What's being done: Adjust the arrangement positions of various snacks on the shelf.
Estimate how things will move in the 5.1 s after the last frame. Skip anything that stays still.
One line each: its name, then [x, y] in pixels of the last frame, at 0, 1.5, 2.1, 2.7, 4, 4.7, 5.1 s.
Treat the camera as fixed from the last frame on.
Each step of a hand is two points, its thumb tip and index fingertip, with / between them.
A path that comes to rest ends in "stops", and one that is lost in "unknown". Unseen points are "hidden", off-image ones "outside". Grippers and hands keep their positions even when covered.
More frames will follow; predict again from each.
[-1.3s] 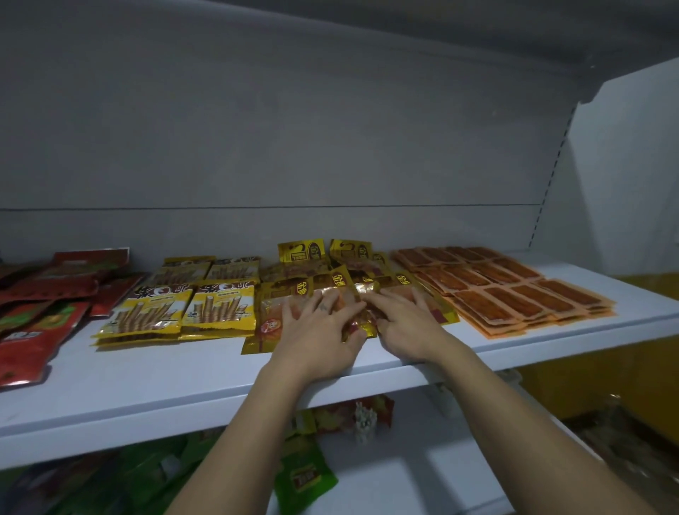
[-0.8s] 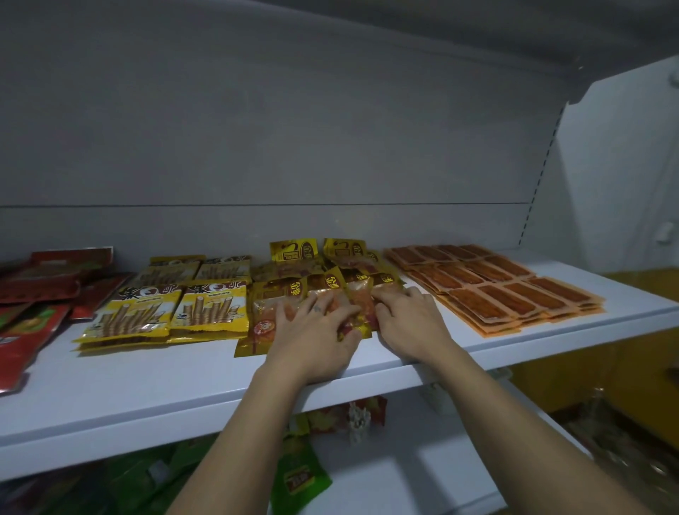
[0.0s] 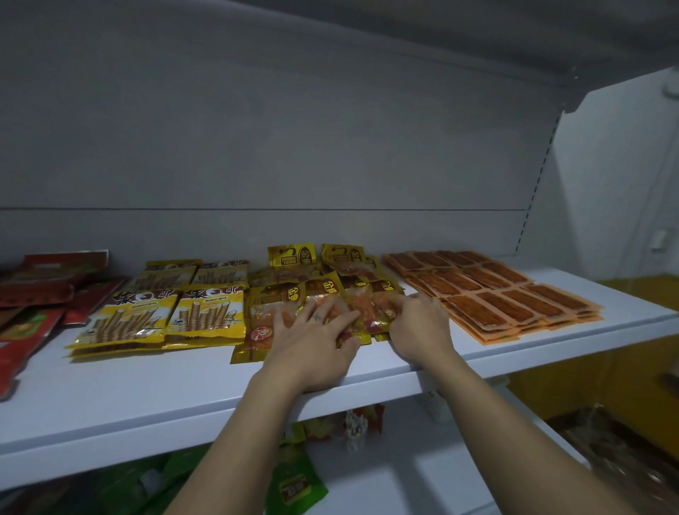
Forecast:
left hand: [357, 333]/[358, 304] [338, 331]/[312, 312] [340, 334]/[330, 300] [346, 339]/[335, 304] [446, 265]/[429, 252] [433, 263]/[419, 253] [442, 264]/[432, 248]
right hand: [398, 313]/[382, 292] [353, 317]/[350, 297] [351, 319]/[348, 295] [348, 315]/[354, 291] [493, 257]/[479, 245] [470, 260]/[456, 257] [489, 258]/[477, 258]

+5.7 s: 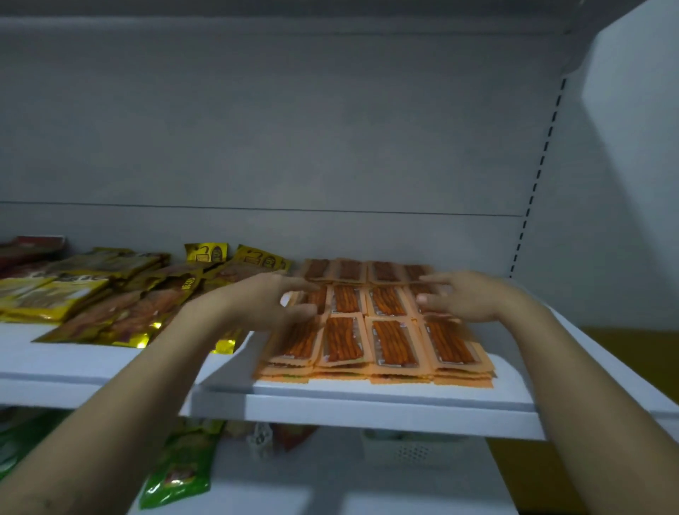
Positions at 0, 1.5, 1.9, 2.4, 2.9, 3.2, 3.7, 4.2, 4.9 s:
left hand: [318, 308]/[321, 285] [344, 355]/[340, 308] [363, 373]/[368, 350] [329, 351]/[336, 315] [302, 365]/[309, 340] [305, 368]/[306, 342] [295, 371]/[310, 334] [231, 352]/[254, 320] [297, 367]/[307, 346]
right hand: [415, 297]/[416, 277] [432, 348]/[432, 326] [437, 353]/[438, 327] [381, 352]/[375, 315] [322, 366]/[325, 335] [336, 346]/[343, 313] [330, 339]/[352, 304] [261, 350]/[287, 316] [330, 349]/[350, 323]

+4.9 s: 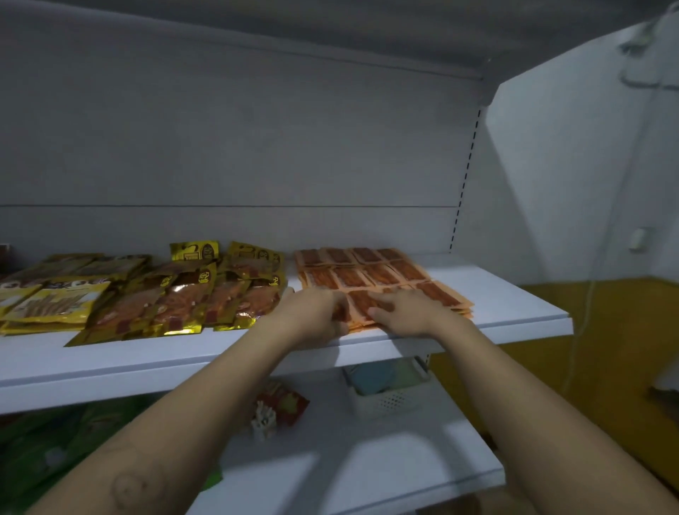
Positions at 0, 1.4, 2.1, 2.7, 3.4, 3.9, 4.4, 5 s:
left hand: [348, 323]/[347, 309] [426, 318]/[412, 302] [321, 271]/[314, 261] [321, 264]/[312, 258] [335, 276]/[312, 284] [332, 282]/[309, 282] [330, 276]/[310, 273] [331, 258]/[328, 251]
right hand: [365, 309]/[367, 291] [431, 299]/[425, 285] [361, 269]/[363, 254] [332, 259]/[328, 257] [391, 267]/[411, 260] [396, 275]/[407, 268] [393, 259]/[410, 258] [368, 258]/[372, 251]

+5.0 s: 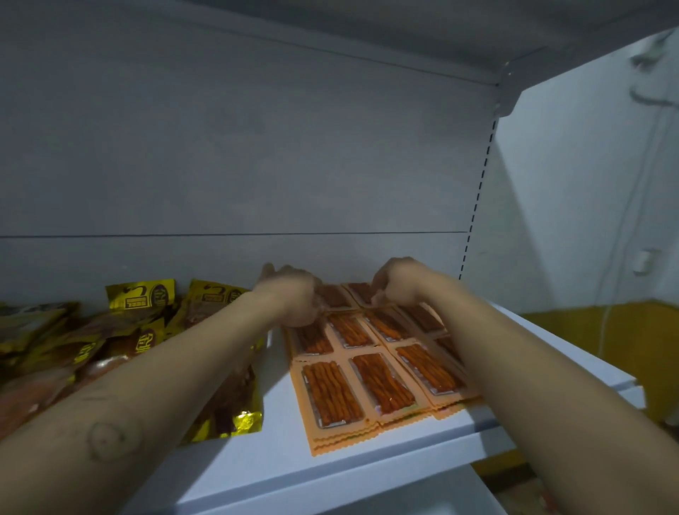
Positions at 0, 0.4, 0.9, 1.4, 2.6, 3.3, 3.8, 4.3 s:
left hand: [323, 301]/[319, 288] [309, 301]/[301, 298] [342, 300]/[344, 293] [360, 343]/[358, 318] [83, 460]/[80, 400] [74, 455]/[112, 385] [63, 456]/[104, 380] [114, 313]/[96, 302]
right hand: [371, 298]/[374, 287] [367, 284]/[370, 293] [408, 291]/[406, 300] [392, 326]/[381, 303] [154, 429]/[174, 396] [121, 422]/[161, 403] [137, 404]/[166, 361] [211, 317]/[232, 320]

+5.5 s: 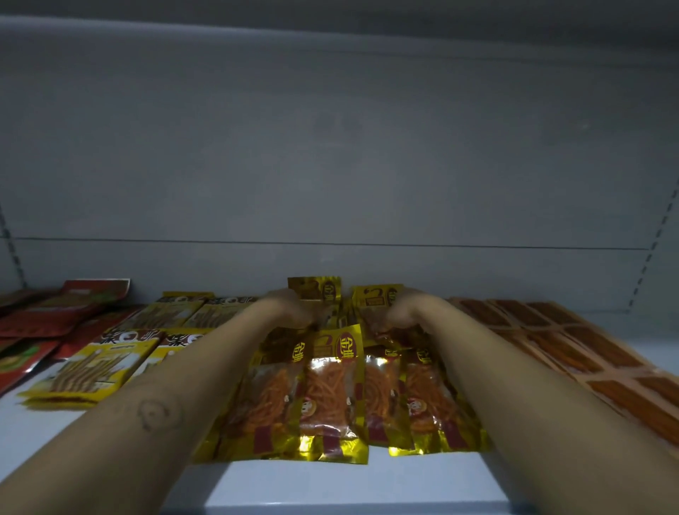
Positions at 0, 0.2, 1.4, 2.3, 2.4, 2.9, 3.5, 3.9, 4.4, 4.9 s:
gold snack packet with clear window: [380, 310] [377, 310] [367, 257] [354, 271] [353, 270] [329, 278] [332, 305] stops
gold snack packet with clear window: [315, 302] [315, 304] [301, 310] [301, 308] [301, 309] [290, 312] [287, 305] stops
left hand: [320, 316]/[300, 316] [313, 319]/[297, 324] [285, 256]/[283, 261] [287, 334]/[287, 313] [286, 333]/[288, 310] [285, 337]/[288, 312] [315, 324]/[323, 310] [304, 318]/[301, 291] [129, 337]/[132, 304] [83, 387]/[107, 350]
right hand: [369, 325]/[381, 313] [369, 329]/[387, 313] [367, 246]/[371, 239] [367, 262]/[353, 257] [367, 258]/[351, 253] [351, 269]/[333, 265] [364, 273]/[357, 262] [344, 299]/[349, 263] [166, 321]/[186, 271] [98, 373]/[139, 348]

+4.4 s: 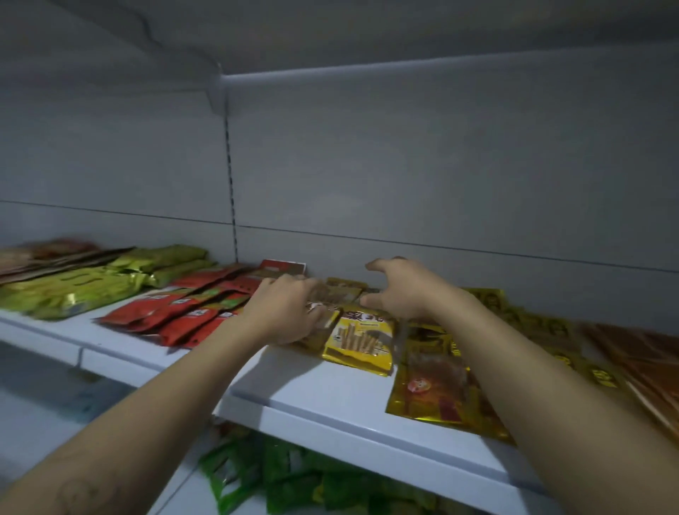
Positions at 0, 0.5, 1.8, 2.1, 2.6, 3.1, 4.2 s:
red snack bag: [271, 275] [271, 275] [271, 275] [271, 275] [271, 275] [271, 275] [255, 278]
left hand: [327, 304]/[325, 281] [296, 335]/[305, 313] [302, 342]/[306, 317] [304, 345]/[308, 318] [338, 300]/[327, 297] [348, 305]/[337, 295] [205, 271]/[210, 272]
right hand: [356, 296]/[366, 260] [308, 327]/[328, 316] [333, 331]/[354, 321] [334, 331]/[352, 323] [339, 296]/[357, 296] [344, 307]/[367, 306] [238, 279]/[261, 281]

